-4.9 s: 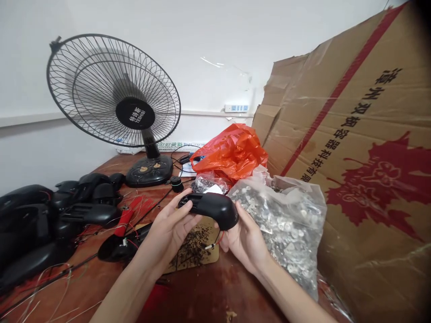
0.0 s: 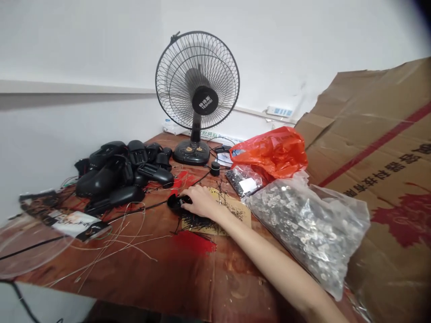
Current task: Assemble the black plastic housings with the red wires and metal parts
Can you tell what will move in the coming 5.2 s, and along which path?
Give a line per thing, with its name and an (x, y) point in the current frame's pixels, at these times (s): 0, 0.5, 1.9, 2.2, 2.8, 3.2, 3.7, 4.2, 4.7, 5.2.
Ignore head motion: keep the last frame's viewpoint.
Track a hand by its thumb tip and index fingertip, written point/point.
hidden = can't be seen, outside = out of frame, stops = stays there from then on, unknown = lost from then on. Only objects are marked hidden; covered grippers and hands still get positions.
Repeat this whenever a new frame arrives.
black plastic housing with wires: (185, 205) (186, 207) (271, 214) (277, 218) (275, 218) (273, 217) (273, 218) (273, 220) (269, 221) (269, 219)
right hand: (183, 206)/(180, 198) (187, 203)/(182, 198) (287, 205)/(281, 202) (291, 212)/(293, 204) (292, 207)/(288, 205) (289, 203)/(283, 207) (290, 204)/(283, 209) (285, 213)/(282, 213) (281, 220)/(278, 210) (278, 217)/(275, 207)

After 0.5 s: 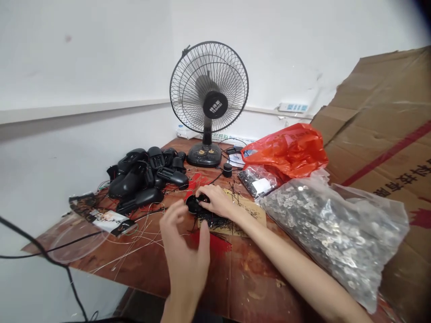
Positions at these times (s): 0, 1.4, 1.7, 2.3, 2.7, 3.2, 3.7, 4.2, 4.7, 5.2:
black plastic housing with wires: (201, 205) (287, 214) (293, 217) (291, 217) (288, 217) (289, 217) (289, 220) (284, 220) stops
right hand: (202, 202)/(197, 197) (303, 204)/(297, 201) (309, 211)/(310, 203) (310, 206)/(305, 204) (306, 202)/(299, 206) (306, 203)/(299, 208) (302, 212)/(298, 213) (298, 219)/(294, 209) (295, 216)/(291, 206) (291, 217)/(286, 207)

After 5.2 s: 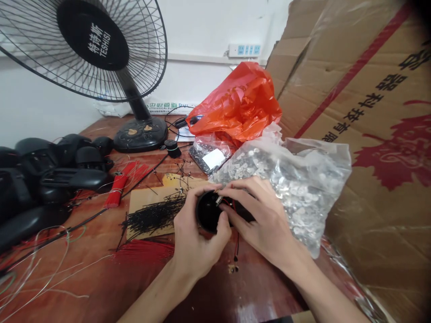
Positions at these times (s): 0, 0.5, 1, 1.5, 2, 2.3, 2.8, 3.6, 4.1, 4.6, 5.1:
black plastic housing with wires: (221, 212) (218, 210) (220, 215) (219, 214) (219, 215) (220, 214) (224, 209) (226, 224) (224, 229) (223, 230) (218, 232)
left hand: (223, 215)/(218, 191) (223, 214)/(216, 189) (226, 218)/(218, 192) (225, 217)/(219, 192) (225, 217)/(219, 192) (225, 217)/(218, 192) (214, 204)/(215, 189) (218, 225)/(229, 204) (217, 226)/(227, 210) (217, 224)/(225, 212) (205, 211)/(219, 204)
right hand: (228, 204)/(220, 193) (231, 203)/(225, 199) (233, 201)/(227, 200) (232, 202)/(229, 201) (232, 202)/(228, 205) (233, 203)/(229, 201) (242, 190)/(237, 194) (232, 212)/(223, 214) (230, 215)/(231, 225) (226, 217)/(231, 228) (228, 210)/(220, 219)

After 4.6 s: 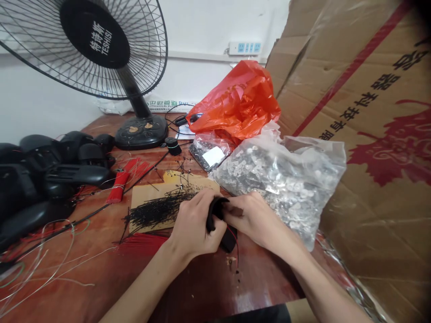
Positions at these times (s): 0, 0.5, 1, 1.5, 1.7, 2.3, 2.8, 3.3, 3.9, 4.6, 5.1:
black plastic housing with wires: (221, 223) (216, 225) (210, 230) (210, 229) (208, 229) (212, 225) (214, 224) (216, 226) (215, 225) stops
left hand: (215, 218)/(224, 207) (205, 205)/(218, 198) (199, 197)/(212, 198) (198, 197)/(211, 198) (197, 197)/(210, 198) (211, 190)/(214, 196) (207, 207)/(217, 201) (211, 212)/(220, 204) (211, 209)/(217, 204) (209, 207)/(216, 203) (210, 205)/(216, 201)
right hand: (224, 212)/(229, 222) (226, 204)/(219, 213) (225, 213)/(213, 209) (223, 218)/(220, 215) (222, 217)/(219, 215) (220, 212)/(218, 208) (219, 213)/(215, 216) (221, 215)/(222, 221) stops

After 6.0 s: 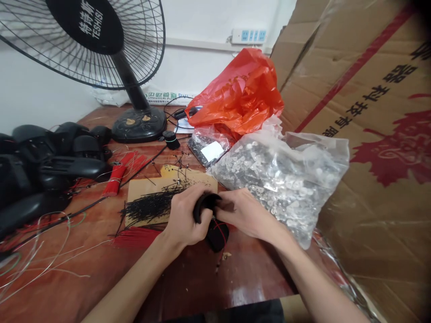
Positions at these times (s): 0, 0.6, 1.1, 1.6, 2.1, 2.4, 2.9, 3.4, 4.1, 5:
black plastic housing with wires: (213, 222) (212, 222) (214, 222) (209, 224) (206, 227) (205, 229) (205, 229) (203, 221) (197, 225) (201, 214)
left hand: (207, 209)/(215, 200) (205, 204)/(214, 200) (208, 206)/(215, 200) (201, 204)/(213, 199) (199, 207)/(212, 201) (198, 207)/(212, 202) (199, 206)/(212, 201) (195, 198)/(207, 192) (191, 197)/(204, 191) (194, 183)/(199, 185)
right hand: (218, 211)/(221, 216) (220, 210)/(220, 218) (217, 210)/(222, 217) (218, 205)/(212, 208) (218, 212)/(217, 211) (218, 214)/(218, 212) (218, 215)/(219, 213) (221, 208)/(216, 200) (212, 212)/(209, 204) (215, 199)/(211, 189)

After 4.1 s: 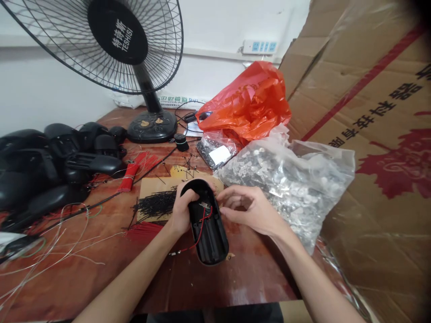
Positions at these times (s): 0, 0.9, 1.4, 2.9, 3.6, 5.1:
black plastic housing with wires: (205, 223) (209, 212) (215, 216) (218, 202) (217, 208) (218, 205)
left hand: (201, 196)/(213, 191) (204, 183)/(208, 185) (211, 198)/(219, 195) (210, 186)/(214, 168) (212, 195)/(212, 195) (214, 198)/(220, 194)
right hand: (221, 212)/(218, 204) (223, 200)/(220, 190) (220, 204)/(219, 210) (227, 190)/(216, 185) (227, 188)/(222, 189) (226, 191)/(224, 193)

